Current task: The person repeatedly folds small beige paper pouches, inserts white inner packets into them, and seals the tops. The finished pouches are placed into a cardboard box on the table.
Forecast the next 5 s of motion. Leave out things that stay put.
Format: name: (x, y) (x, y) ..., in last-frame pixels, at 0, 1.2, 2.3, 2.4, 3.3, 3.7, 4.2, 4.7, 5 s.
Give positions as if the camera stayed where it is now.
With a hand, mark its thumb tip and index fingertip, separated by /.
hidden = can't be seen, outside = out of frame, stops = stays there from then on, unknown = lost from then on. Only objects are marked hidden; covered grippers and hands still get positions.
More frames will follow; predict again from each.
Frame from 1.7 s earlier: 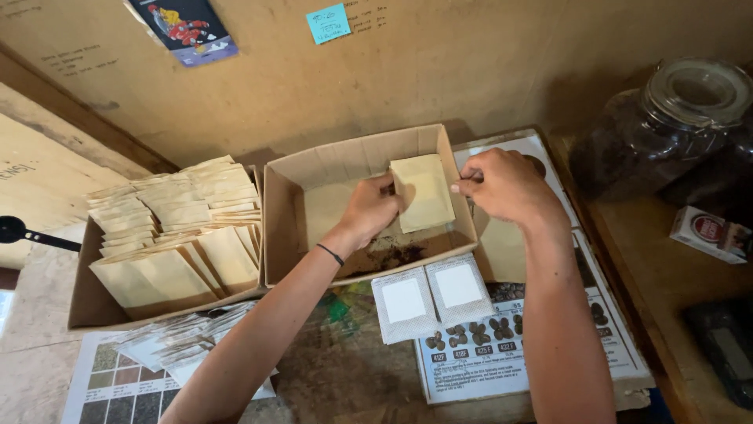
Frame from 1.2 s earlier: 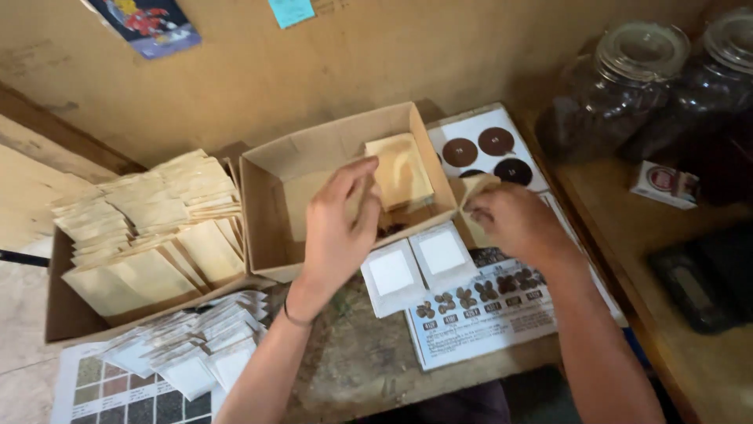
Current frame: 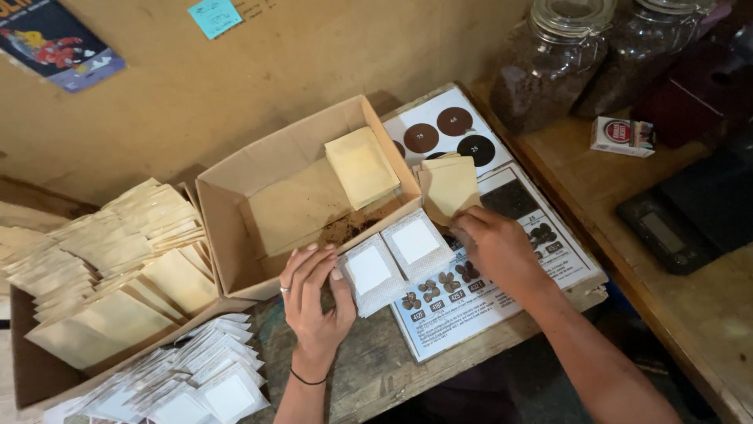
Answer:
beige paper pouch: (451, 188) (268, 191) (237, 140) (237, 157) (234, 169) (233, 169) (231, 170) (237, 164) (247, 167)
left hand: (331, 270)/(337, 261) (247, 205)/(245, 217) (279, 182)/(277, 174) (276, 181)/(278, 177) (270, 185)/(274, 192) (269, 184)/(273, 190) (272, 185)/(275, 187) (278, 193)/(278, 192) (283, 196)/(288, 195)
right hand: (457, 233)/(456, 229) (316, 163)/(335, 165) (284, 176)/(276, 181) (277, 184)/(278, 181) (283, 178)/(285, 177) (285, 178)/(287, 179) (281, 175)/(284, 176) (282, 178)/(283, 175) (288, 205)/(291, 185)

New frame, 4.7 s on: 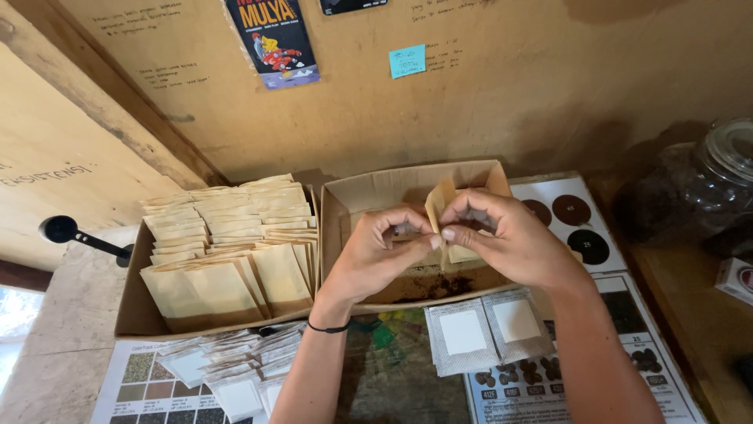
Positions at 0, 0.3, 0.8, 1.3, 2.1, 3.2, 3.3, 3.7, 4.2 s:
beige paper pouch: (440, 214) (434, 215) (433, 217) (424, 216) (433, 208) (411, 210) (407, 219) (391, 221) (399, 224)
left hand: (439, 241)/(438, 240) (432, 241)/(433, 240) (433, 241)/(434, 240) (432, 232)/(427, 237) (395, 220)/(388, 230) (365, 168)/(397, 177) (377, 183)/(417, 190) (370, 190)/(369, 191) (379, 194)/(388, 200)
right hand: (445, 228)/(443, 225) (435, 252)/(440, 233) (440, 240)/(443, 235) (451, 229)/(436, 227) (478, 200)/(476, 207) (455, 220)/(448, 214) (436, 236)/(426, 234) (417, 281)/(393, 257) (420, 278)/(401, 264)

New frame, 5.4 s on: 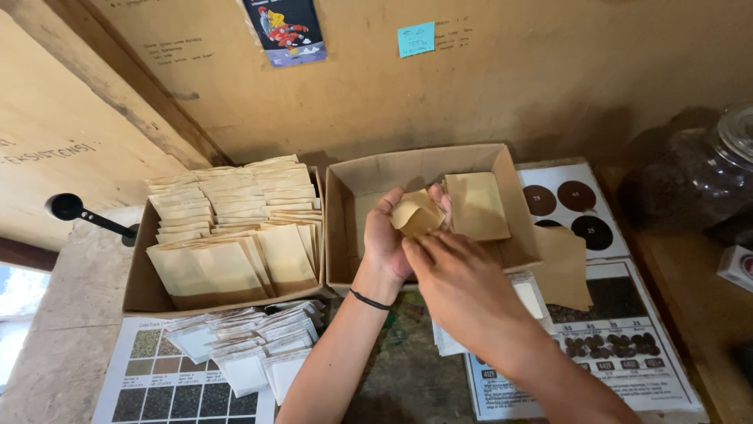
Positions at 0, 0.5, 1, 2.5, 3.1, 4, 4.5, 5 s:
beige paper pouch: (415, 213) (431, 217) (439, 219) (350, 177) stops
white inner packet: (527, 299) (527, 299) (525, 301) (398, 219) (388, 222) (398, 232) stops
left hand: (406, 192)/(432, 188) (425, 192)/(443, 191) (435, 196)/(452, 193) (325, 157)/(330, 145) (329, 157)/(327, 140) (341, 156)/(342, 132) (341, 159)/(351, 127) (337, 161)/(342, 121)
right hand: (431, 272)/(408, 241) (543, 281)/(537, 269) (453, 327)/(499, 306) (406, 214)/(404, 213) (391, 217)/(383, 219) (396, 196)/(386, 217) (400, 199)/(390, 224) (398, 223)/(390, 224)

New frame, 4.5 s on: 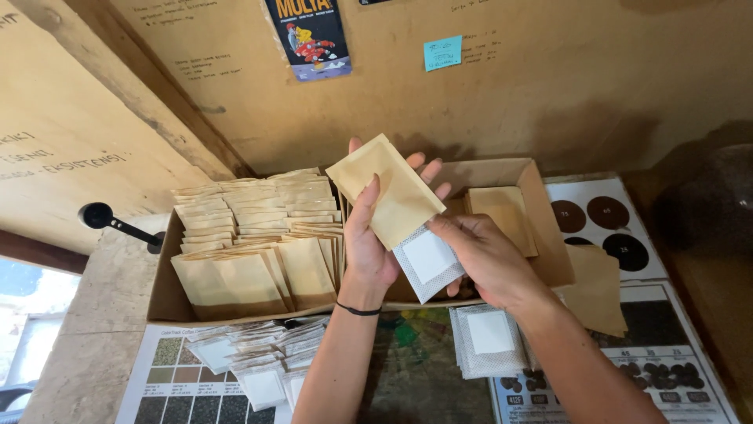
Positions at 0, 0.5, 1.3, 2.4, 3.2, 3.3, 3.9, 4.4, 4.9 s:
beige paper pouch: (386, 191) (384, 191) (386, 191) (391, 187) (431, 201) (433, 206) (434, 209) (437, 200) (414, 209)
white inner packet: (429, 257) (427, 256) (424, 250) (444, 228) (500, 193) (500, 197) (496, 199) (499, 193) (423, 238)
left hand: (371, 175)/(381, 142) (367, 177)/(372, 136) (383, 181)/(355, 135) (390, 182)/(343, 140) (408, 201)/(411, 195) (408, 201)/(411, 196) (413, 205)/(416, 198) (414, 187)/(415, 181) (400, 183)/(413, 173)
right hand: (429, 215)/(417, 240) (428, 241)/(418, 240) (428, 233)/(422, 219) (449, 217)/(448, 199) (499, 200)/(501, 197) (495, 203)/(500, 199) (494, 211)/(493, 202) (478, 208)/(498, 216) (461, 237)/(442, 230)

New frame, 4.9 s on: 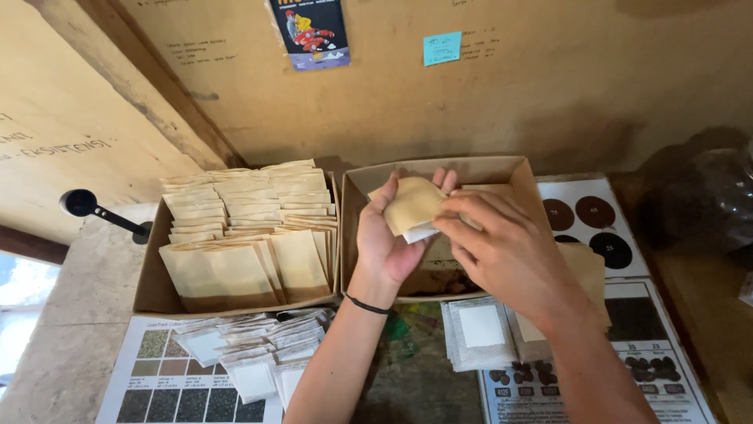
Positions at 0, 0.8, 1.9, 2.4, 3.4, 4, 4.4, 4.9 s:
beige paper pouch: (411, 204) (410, 203) (444, 168) (442, 169) (444, 195) (471, 194) (490, 202) (497, 214)
left hand: (397, 178)/(409, 168) (399, 177)/(398, 169) (457, 208)/(461, 204) (463, 212)/(456, 218) (454, 208)/(451, 224) (479, 205)/(478, 202) (472, 221)/(467, 230) (485, 224)/(474, 226)
right hand: (456, 233)/(438, 225) (450, 242)/(439, 231) (467, 217)/(476, 216) (474, 211)/(479, 225) (463, 207)/(472, 221) (479, 215)/(477, 197) (503, 217)/(513, 225) (564, 194)/(563, 196)

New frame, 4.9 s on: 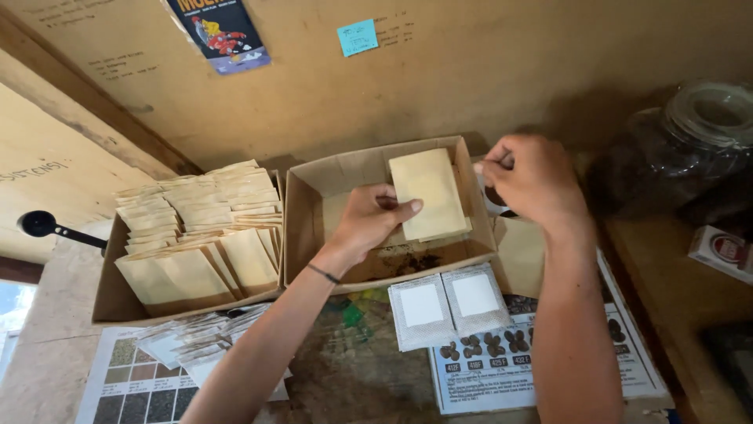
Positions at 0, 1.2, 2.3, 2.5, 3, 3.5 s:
beige paper pouch: (427, 194) (439, 202) (453, 210) stops
beige paper pouch: (520, 256) (520, 256) (520, 256) (520, 256) (527, 253) (463, 243)
left hand: (415, 206)/(409, 209) (422, 207)/(409, 185) (389, 289)/(406, 291) (390, 289)/(409, 294) (389, 291)/(405, 295) (391, 252)/(374, 207)
right hand: (482, 168)/(484, 170) (485, 195)/(474, 192) (514, 294)/(517, 286) (515, 295)/(513, 290) (526, 298)/(521, 287) (503, 257)/(519, 271)

